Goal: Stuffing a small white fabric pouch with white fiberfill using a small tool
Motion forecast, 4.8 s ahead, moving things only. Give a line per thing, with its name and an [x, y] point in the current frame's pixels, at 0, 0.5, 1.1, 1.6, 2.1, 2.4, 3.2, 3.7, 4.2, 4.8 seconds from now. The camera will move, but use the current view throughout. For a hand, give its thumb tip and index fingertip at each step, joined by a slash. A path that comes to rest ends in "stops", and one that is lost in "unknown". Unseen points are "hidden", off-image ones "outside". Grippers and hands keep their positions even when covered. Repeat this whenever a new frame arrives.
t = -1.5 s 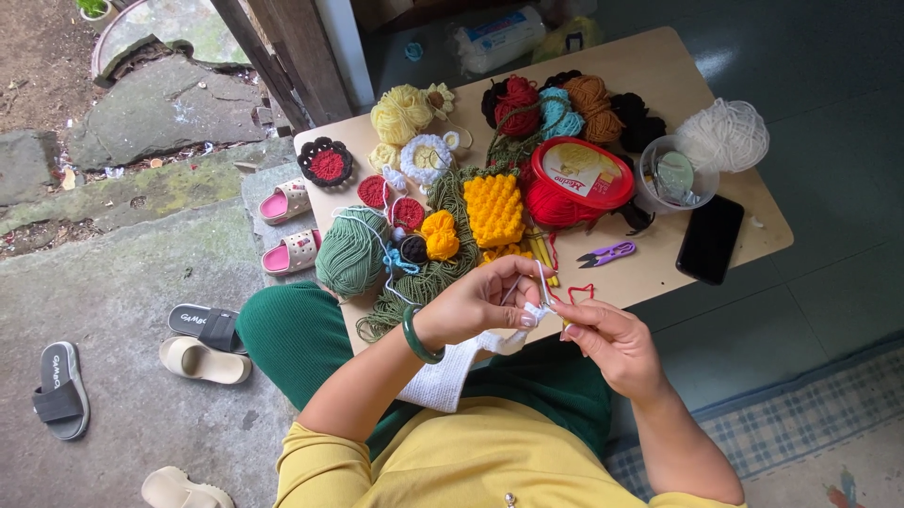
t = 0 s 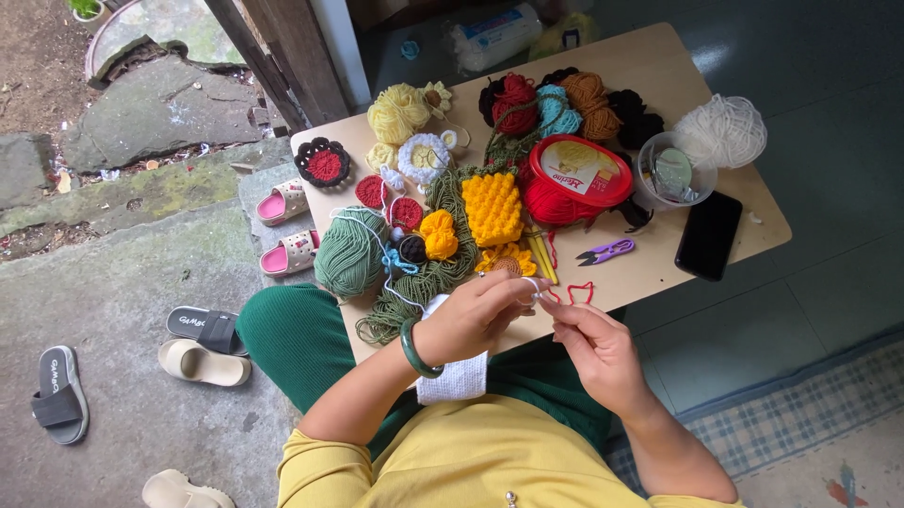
yellow-handled crochet hook: [562, 316] [561, 311] [560, 315] [558, 309] [570, 316] [581, 325] [571, 321] [569, 327] [566, 321] [554, 317]
left hand: [527, 306]/[541, 295] [533, 312]/[534, 253] [535, 311]/[543, 267] [535, 311]/[536, 254] [527, 307]/[540, 259] [526, 310]/[545, 263] [540, 327]/[553, 274] [533, 319]/[541, 289] [523, 312]/[541, 302] [543, 310]/[536, 263]
right hand: [559, 324]/[538, 303] [556, 314]/[542, 293] [556, 326]/[538, 302] [561, 317]/[565, 293] [566, 322]/[561, 313] [571, 326]/[560, 318] [573, 328]/[558, 303] [578, 332]/[548, 316] [573, 328]/[543, 307] [557, 317]/[550, 297]

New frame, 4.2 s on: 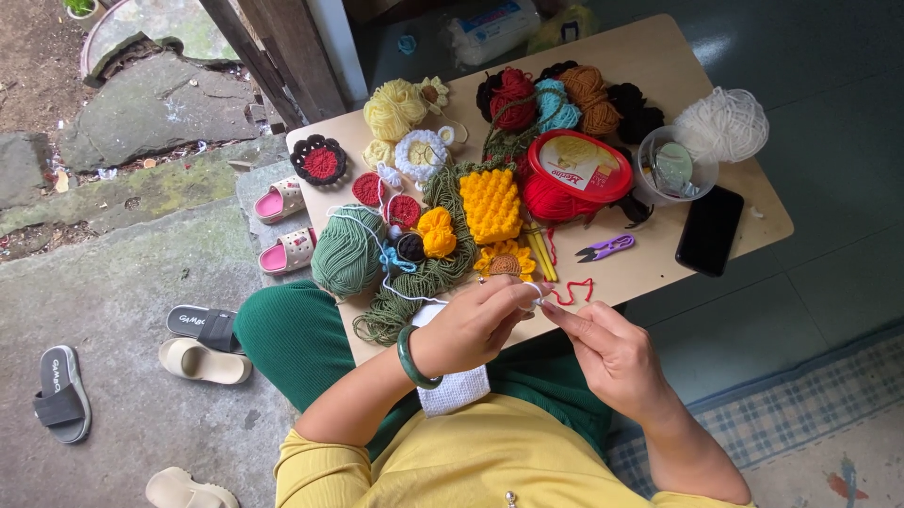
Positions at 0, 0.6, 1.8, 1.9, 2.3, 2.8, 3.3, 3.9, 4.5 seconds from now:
left hand: [522, 310]/[540, 300] [542, 308]/[535, 260] [533, 311]/[538, 262] [533, 311]/[539, 263] [523, 309]/[534, 272] [535, 331]/[546, 286] [530, 317]/[540, 291] [532, 306]/[546, 297] [531, 306]/[533, 263]
right hand: [572, 325]/[542, 305] [557, 314]/[550, 294] [563, 312]/[564, 292] [564, 310]/[564, 293] [572, 313]/[565, 309] [564, 325]/[547, 308] [571, 329]/[543, 317] [558, 323]/[541, 303] [566, 308]/[542, 291]

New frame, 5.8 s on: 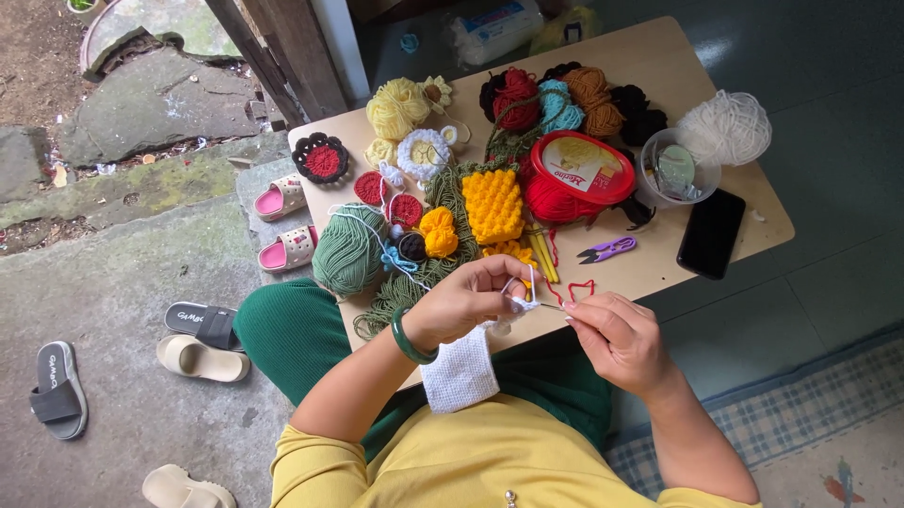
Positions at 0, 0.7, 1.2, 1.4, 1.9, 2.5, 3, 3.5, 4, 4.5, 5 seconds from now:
white crocheted pouch with strap: [459, 370] [462, 378] [463, 384] [464, 387] [466, 388] [462, 375] [464, 379] [463, 377] [459, 373] [460, 376] [461, 383]
yellow-handled crochet hook: [572, 313] [569, 324] [566, 318] [566, 316] [562, 313] [557, 301] [563, 309] [557, 303] [568, 312] [565, 322] [565, 320]
left hand: [526, 309]/[540, 277] [541, 329]/[550, 287] [533, 309]/[543, 285] [531, 305]/[544, 292] [535, 301]/[546, 289] [538, 301]/[533, 261] [529, 296]/[541, 271] [541, 306]/[542, 251] [526, 313]/[541, 269] [538, 328]/[549, 282] [533, 315]/[544, 281]
right hand: [568, 315]/[562, 312] [566, 326]/[548, 307] [578, 325]/[546, 307] [576, 323]/[543, 306] [554, 318]/[537, 300] [547, 302]/[538, 284] [563, 314]/[542, 290] [555, 309]/[551, 291] [568, 317]/[557, 309] [563, 328]/[547, 304] [574, 329]/[545, 313]

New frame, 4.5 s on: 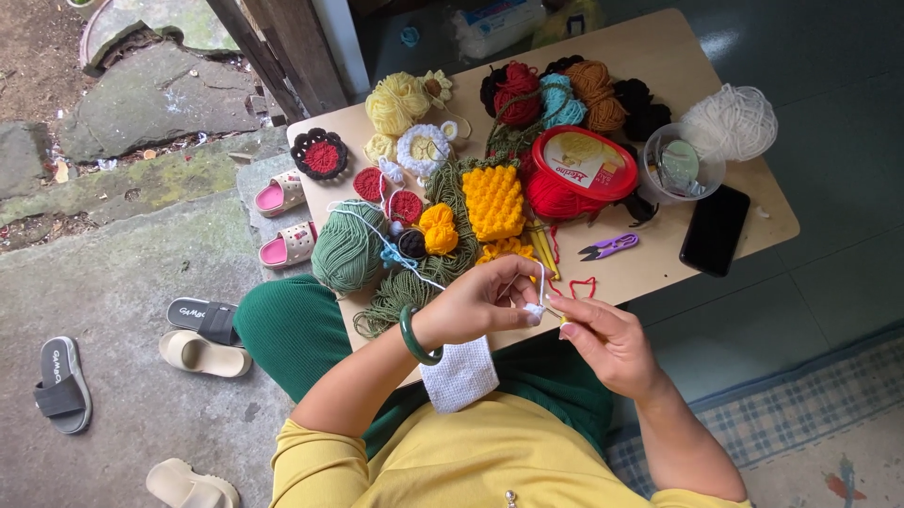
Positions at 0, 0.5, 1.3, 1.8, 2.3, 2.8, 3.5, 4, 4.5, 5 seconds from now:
left hand: [538, 325]/[549, 278] [533, 312]/[544, 278] [541, 303]/[553, 292] [528, 303]/[533, 262] [532, 302]/[549, 284] [525, 306]/[536, 263] [522, 318]/[543, 283] [516, 313]/[537, 282] [538, 320]/[545, 278] [522, 299]/[541, 283]
right hand: [563, 325]/[547, 300] [574, 326]/[545, 310] [560, 317]/[547, 296] [563, 309]/[537, 288] [558, 304]/[548, 289] [556, 309]/[558, 293] [562, 320]/[552, 313] [565, 321]/[553, 312] [556, 322]/[538, 304] [570, 323]/[537, 304]

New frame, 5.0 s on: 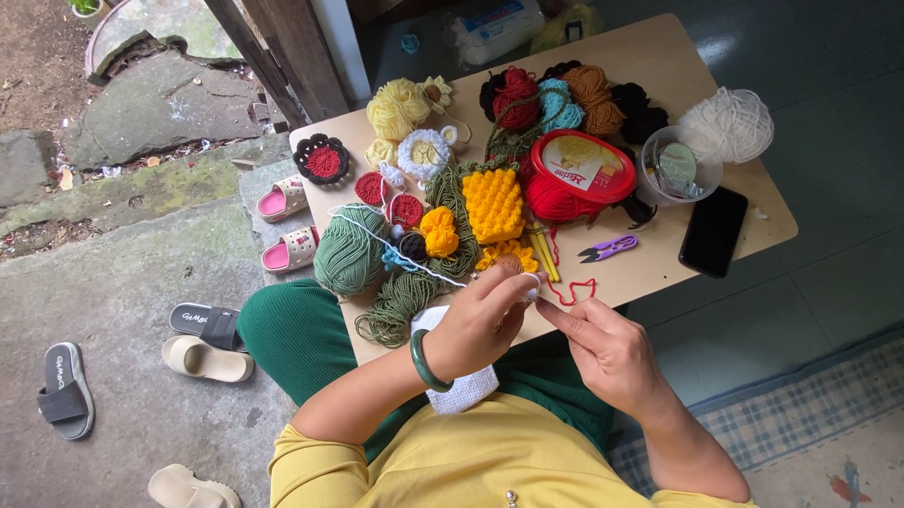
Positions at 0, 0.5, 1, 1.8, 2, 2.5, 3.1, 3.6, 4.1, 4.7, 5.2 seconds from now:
white crocheted pouch with strap: [463, 387] [464, 389] [468, 391] [462, 383] [464, 391] [460, 375] [456, 371] [456, 370] [458, 373] [486, 333] [485, 324]
yellow-handled crochet hook: [564, 313] [561, 309] [547, 322] [562, 311] [555, 315] [564, 306] [577, 319] [589, 329] [559, 291] [575, 230] [560, 208]
left hand: [524, 300]/[543, 283] [533, 303]/[549, 292] [536, 298]/[535, 275] [532, 304]/[540, 277] [537, 306]/[552, 289] [526, 310]/[531, 266] [523, 318]/[543, 283] [523, 318]/[538, 285] [541, 293]/[539, 267] [546, 254]/[564, 235] [540, 234]/[551, 251]
right hand: [572, 324]/[539, 305] [567, 322]/[539, 304] [548, 311]/[541, 291] [559, 318]/[541, 296] [557, 303]/[552, 290] [559, 309]/[554, 297] [566, 316]/[556, 311] [570, 325]/[560, 320] [554, 290]/[539, 269] [566, 256]/[555, 220] [557, 202]/[544, 205]

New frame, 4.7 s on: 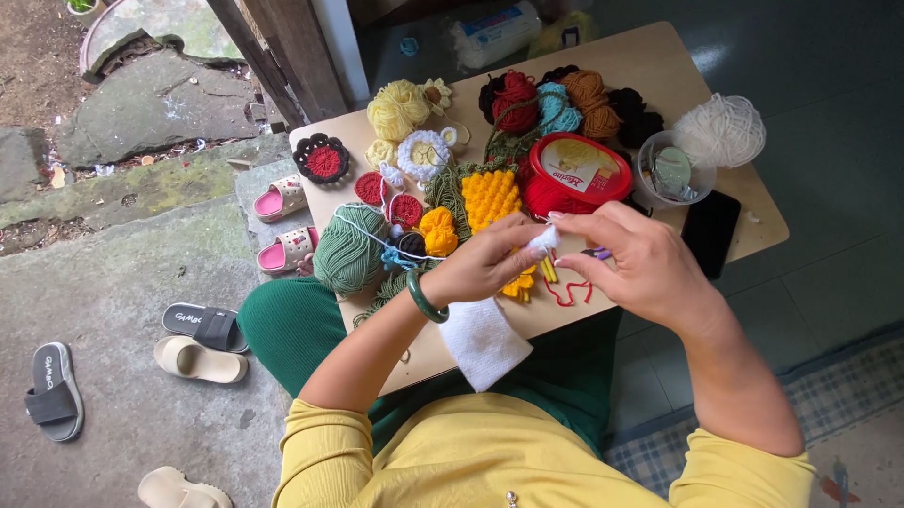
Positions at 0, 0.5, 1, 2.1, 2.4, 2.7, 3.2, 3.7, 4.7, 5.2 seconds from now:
white crocheted pouch with strap: [483, 332] [482, 323] [485, 323] [500, 373] [416, 347] [418, 213] [530, 189] [515, 268] [495, 307] [500, 306]
yellow-handled crochet hook: [572, 230] [557, 209] [568, 231] [567, 319] [658, 122] [610, 53] [618, 45] [628, 162] [568, 225] [579, 225]
left hand: [543, 254]/[560, 236] [537, 234]/[548, 251] [518, 236]/[537, 249] [481, 266]/[496, 268] [476, 282]/[512, 272] [475, 347]/[503, 344] [322, 338]/[332, 322] [333, 320]/[341, 308] [345, 376]/[350, 363] [356, 382]/[362, 369]
right hand: [563, 256]/[553, 220] [554, 202]/[541, 205] [550, 242]/[534, 194] [543, 360]/[536, 351] [615, 204]/[586, 185] outside [560, 39]/[586, 40] [591, 168]/[606, 169] [541, 229]/[555, 232] [556, 220]/[570, 225]

